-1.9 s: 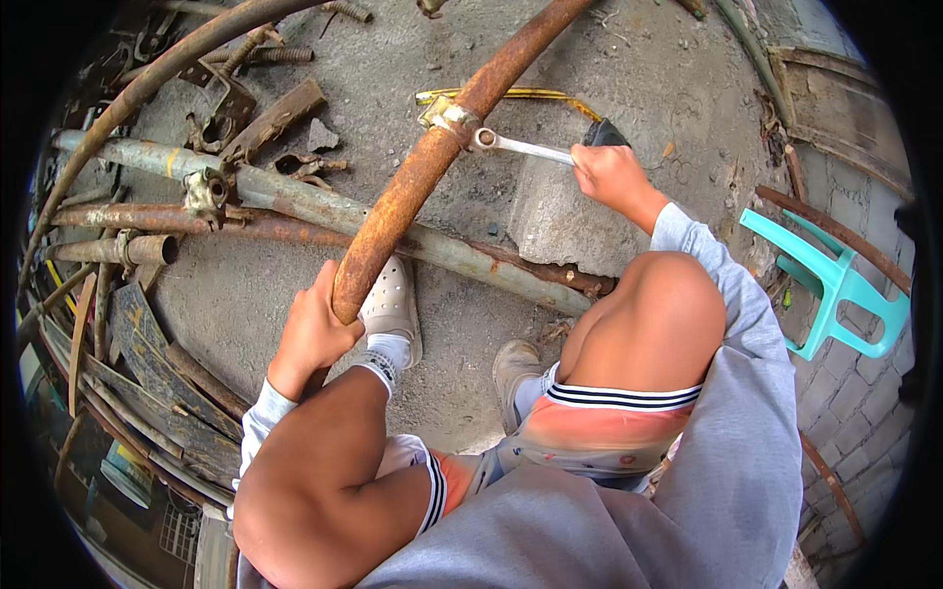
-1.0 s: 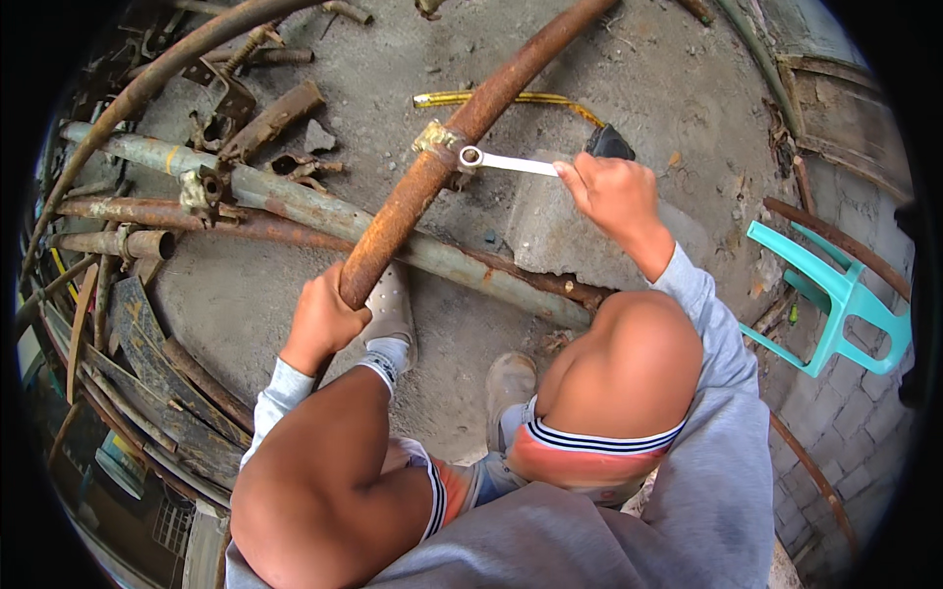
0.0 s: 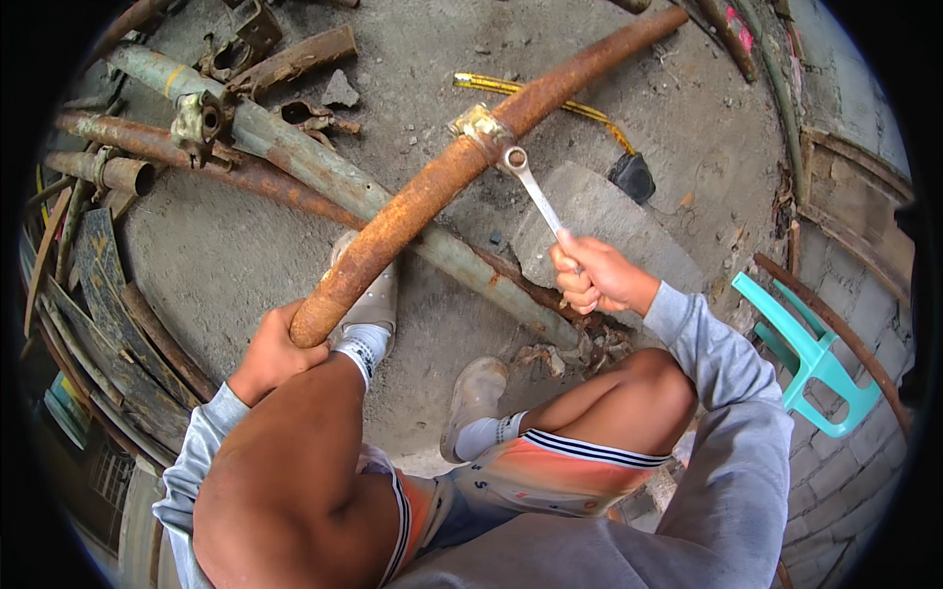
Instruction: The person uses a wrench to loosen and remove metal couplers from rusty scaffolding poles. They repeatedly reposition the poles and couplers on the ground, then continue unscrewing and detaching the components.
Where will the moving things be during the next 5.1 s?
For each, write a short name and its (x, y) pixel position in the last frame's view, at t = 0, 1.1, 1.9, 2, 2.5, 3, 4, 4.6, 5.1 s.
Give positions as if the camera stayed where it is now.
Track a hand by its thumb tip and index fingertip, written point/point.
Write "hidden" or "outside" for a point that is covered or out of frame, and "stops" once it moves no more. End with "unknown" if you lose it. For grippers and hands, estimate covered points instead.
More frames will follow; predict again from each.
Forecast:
rusty scaffolding pole with coupler: (454, 168) (457, 150) (459, 138) (452, 120) (465, 164) (621, 109) hidden (901, 200) (868, 133)
silver wrench: (541, 203) (541, 193) (615, 132) (621, 116) (684, 84) (719, 66) (782, 89) (740, 59) (716, 57)
left hand: (328, 345)/(321, 320) (332, 338)/(327, 311) (327, 346)/(324, 286) (314, 351)/(311, 285) (322, 434)/(359, 309) (240, 574)/(123, 516) unknown
right hand: (560, 230)/(575, 269) (549, 226)/(549, 259) (646, 184)/(654, 167) (653, 164)/(666, 157) (724, 122)/(752, 130) (756, 112)/(784, 131) (806, 131)/(808, 145) (772, 99)/(788, 118) (759, 82)/(763, 87)

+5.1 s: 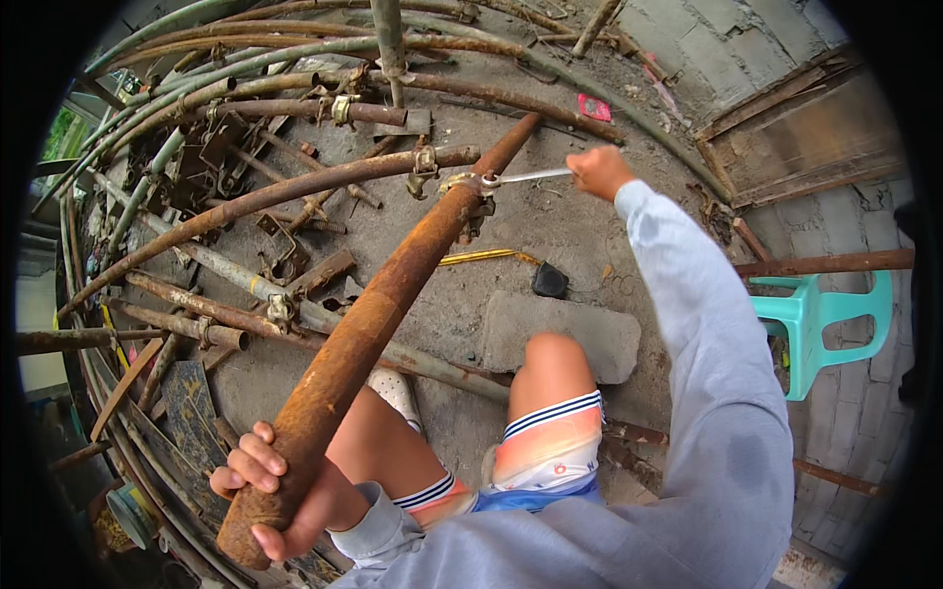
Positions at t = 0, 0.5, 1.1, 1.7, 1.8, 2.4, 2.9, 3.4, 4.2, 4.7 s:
rusty scaffolding pole with coupler: (424, 247) (404, 241) (384, 242) (402, 294) (411, 286) (408, 280) (407, 280) (404, 280) (396, 280) (392, 302)
silver wrench: (533, 175) (504, 162) (476, 165) (470, 241) (482, 238) (469, 275) (464, 258) (465, 266) (459, 254) (454, 275)
left hand: (263, 538)/(239, 482) (219, 477)/(215, 432) (203, 457)/(200, 420) (325, 442)/(340, 445) (343, 439)/(341, 444) (358, 376)/(346, 356) (356, 373)/(345, 356) (353, 372)/(342, 354) (348, 383)/(339, 362) (343, 398)/(332, 380)
right hand: (567, 167)/(574, 166) (543, 136)/(544, 134) (509, 138)/(515, 140) (496, 237)/(502, 228) (501, 238)/(510, 231) (496, 294)/(483, 274) (507, 268)/(477, 256) (493, 280)/(481, 262) (536, 218)/(524, 235) (527, 253)/(516, 269)

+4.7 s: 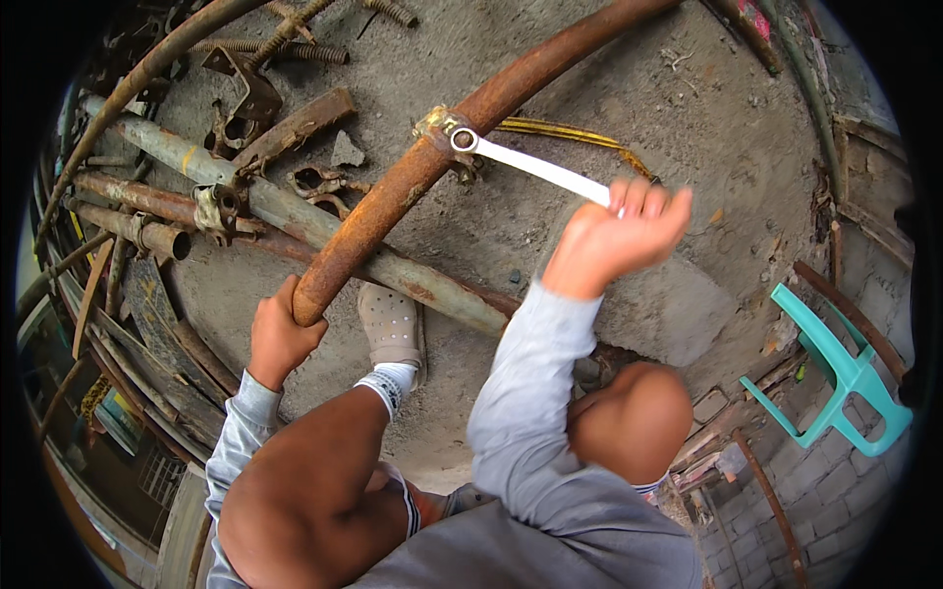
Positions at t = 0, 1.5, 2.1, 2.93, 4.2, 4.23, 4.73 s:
rusty scaffolding pole with coupler: (415, 169) (422, 164) (426, 155) (393, 167) (408, 238) (408, 234) (418, 250)
silver wrench: (545, 169) (551, 179) (543, 139) (470, 86) (485, 172) (483, 167) (493, 191)
left hand: (319, 319)/(304, 290) (318, 314)/(306, 286) (317, 309)/(305, 279) (318, 335)/(306, 306) (326, 355)/(318, 324) (325, 357)/(317, 325) (336, 351)/(325, 319)
right hand: (692, 194)/(662, 209) (698, 231)/(648, 224) (665, 119)/(640, 147) outside (518, 74)/(565, 96) (513, 72)/(560, 94) (554, 92)/(561, 113)

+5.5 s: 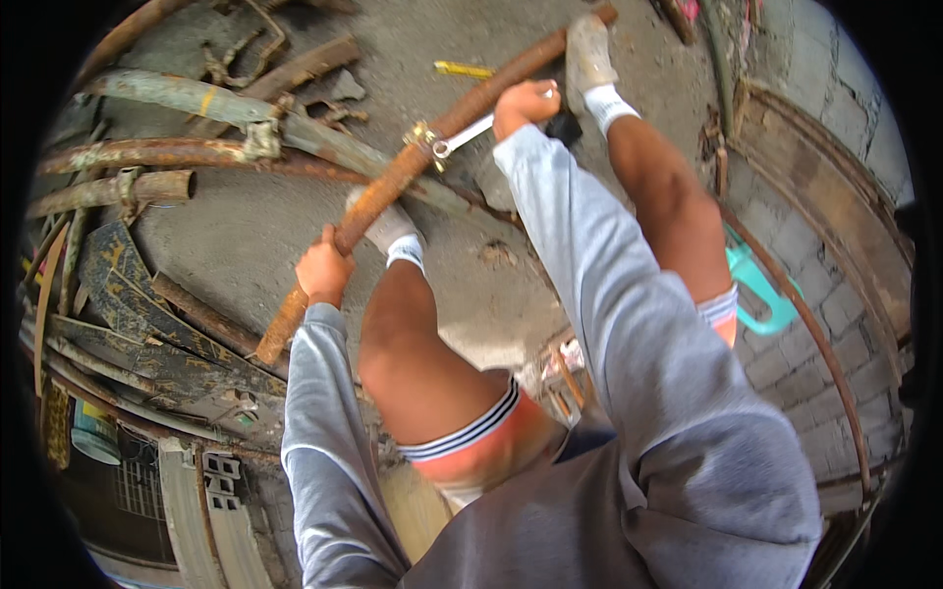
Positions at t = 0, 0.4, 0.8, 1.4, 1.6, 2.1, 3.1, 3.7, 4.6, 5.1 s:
silver wrench: (474, 130) (470, 146) (465, 120) (457, 113) (456, 118) (466, 104) (442, 109) (462, 104) (521, 223) (545, 210)
right hand: (554, 82)/(547, 84) (549, 97)/(541, 96) (543, 69)/(526, 73) (498, 40)/(488, 49) (495, 44)/(488, 53) (473, 35)/(474, 48) (402, 51)/(421, 47) (474, 21)/(459, 35) (545, 176)/(536, 190) (576, 208)/(571, 207)

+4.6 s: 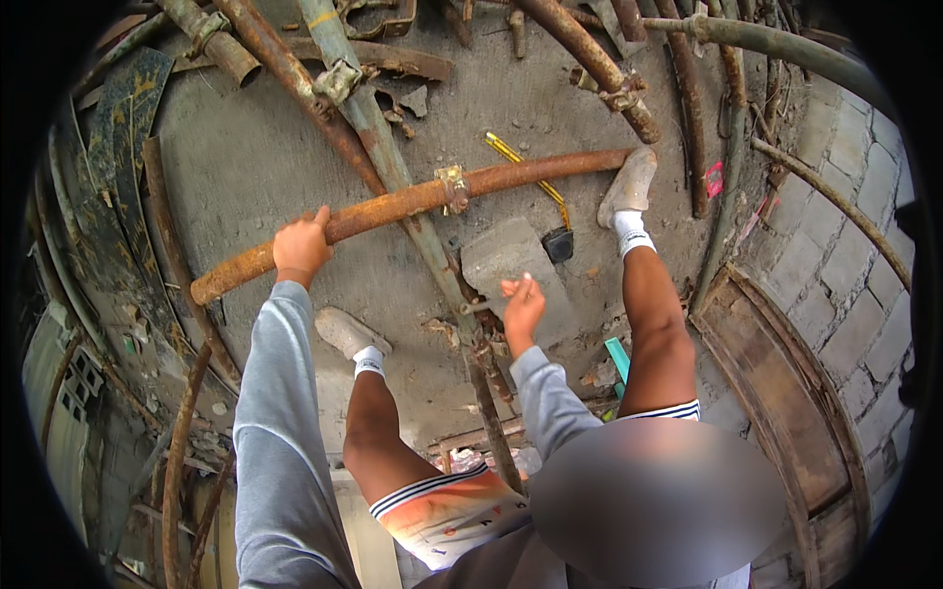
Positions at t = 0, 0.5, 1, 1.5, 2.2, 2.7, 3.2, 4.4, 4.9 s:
silver wrench: (486, 305) (510, 306) (480, 263) (474, 231) (512, 208) (489, 228) (476, 232) (499, 181) (485, 163)
right hand: (529, 272)/(513, 282) (539, 315)/(534, 314) (487, 297)/(493, 300) (483, 263)/(490, 264) (547, 223)/(549, 222) (497, 273)/(489, 235) (492, 289)/(485, 240) (541, 171)/(532, 166) (500, 133)/(489, 128)

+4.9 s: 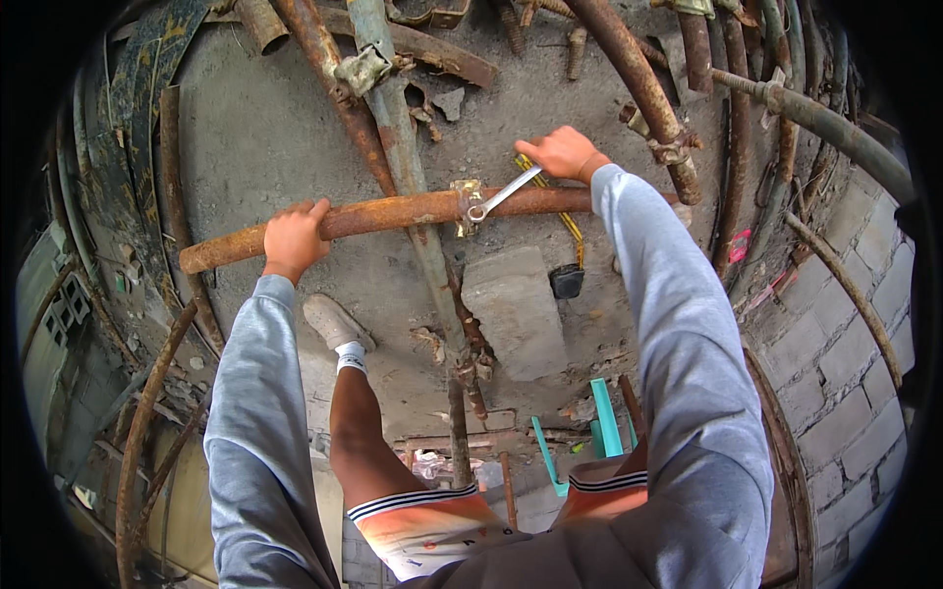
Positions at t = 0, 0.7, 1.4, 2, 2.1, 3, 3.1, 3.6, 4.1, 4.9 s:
rusty scaffolding pole with coupler: (435, 208) (438, 212) (449, 202) (451, 187) (451, 187) (451, 190) (449, 186) (450, 180) (449, 190) (454, 188)
silver wrench: (510, 188) (516, 211) (520, 173) (503, 235) (501, 235) (527, 207) (526, 198) (527, 153) (515, 150) (509, 122)
left hand: (319, 238)/(322, 214) (323, 239)/(328, 218) (334, 244)/(336, 221) (341, 238)/(344, 217) (342, 235)/(345, 215) (347, 235)/(353, 212) (345, 240)/(350, 214) (341, 242)/(340, 213) (340, 254)/(339, 223) (350, 250)/(353, 219)
right hand: (533, 161)/(523, 152) (546, 201)/(555, 193) (538, 172)/(558, 173) (518, 291)/(516, 253) (514, 287)/(513, 249) (571, 237)/(540, 207) (578, 219)/(540, 195) (560, 124)/(548, 119) (519, 107)/(510, 105) (554, 150)/(551, 132)

